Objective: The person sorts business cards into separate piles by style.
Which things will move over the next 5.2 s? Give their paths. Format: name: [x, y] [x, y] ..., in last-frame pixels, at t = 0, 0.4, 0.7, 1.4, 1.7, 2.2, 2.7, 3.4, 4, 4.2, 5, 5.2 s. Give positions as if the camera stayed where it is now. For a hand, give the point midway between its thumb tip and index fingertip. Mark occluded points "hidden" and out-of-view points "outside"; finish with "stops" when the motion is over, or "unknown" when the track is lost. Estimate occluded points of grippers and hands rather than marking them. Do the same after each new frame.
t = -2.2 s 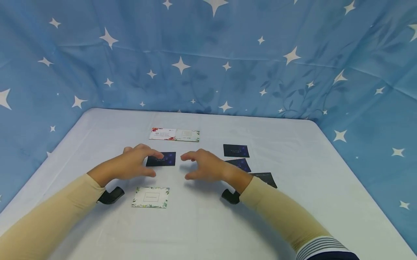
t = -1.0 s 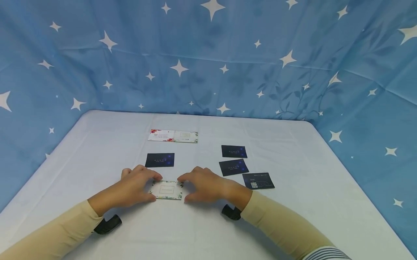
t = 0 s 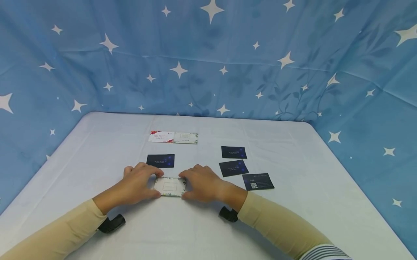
white card with green leaf border: [170, 186] [177, 173] [183, 150] [185, 138] stops
dark navy business card: [234, 152] [234, 152] [234, 152] [234, 152] [234, 152] [234, 152] [234, 152] [233, 151] [233, 151] [231, 146] [213, 138] [212, 138]
left hand: [164, 186] [172, 171] [179, 150] [182, 136] [182, 136] [184, 133] [211, 131] [228, 149] [229, 149] [227, 143] [207, 139] [206, 138]
right hand: [183, 188] [189, 173] [194, 151] [196, 137] [197, 137] [198, 133] [233, 135] [248, 152] [247, 150] [244, 147] [225, 137] [224, 137]

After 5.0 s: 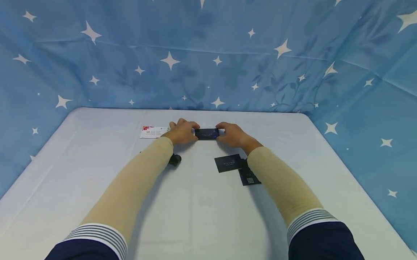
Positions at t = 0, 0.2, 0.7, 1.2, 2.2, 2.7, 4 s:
dark navy business card: [229, 163] [229, 163] [229, 163] [229, 163] [229, 162] [218, 145] [205, 134]
left hand: [201, 134] [201, 133] [200, 133] [216, 143] [226, 162] [215, 145] [201, 134]
right hand: [220, 132] [219, 131] [218, 132] [229, 143] [239, 161] [229, 145] [216, 133]

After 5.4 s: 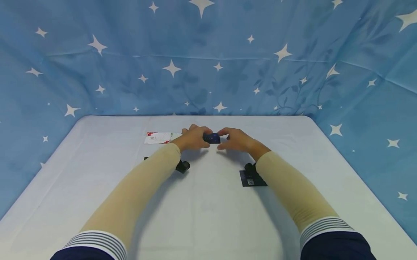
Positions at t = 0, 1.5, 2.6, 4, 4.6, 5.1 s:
dark business card with QR code: [253, 178] [241, 164] [207, 138] stops
left hand: [214, 140] [236, 163] [204, 137] [199, 137] [164, 156] [154, 164]
right hand: [221, 141] [249, 164] [216, 136] [218, 136] [196, 151] [172, 163]

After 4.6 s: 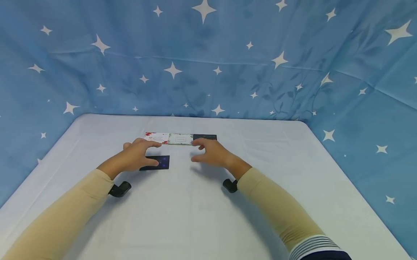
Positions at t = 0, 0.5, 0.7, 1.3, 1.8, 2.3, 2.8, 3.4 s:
dark navy business card: [156, 162] [155, 162] [154, 163] [156, 165] [161, 165] [174, 160] [197, 147] [207, 137]
left hand: [163, 155] [152, 163] [151, 163] [154, 163] [156, 164] [169, 160] [193, 146] [204, 136]
right hand: [194, 151] [171, 162] [167, 164] [169, 163] [172, 162] [187, 158] [210, 145] [219, 135]

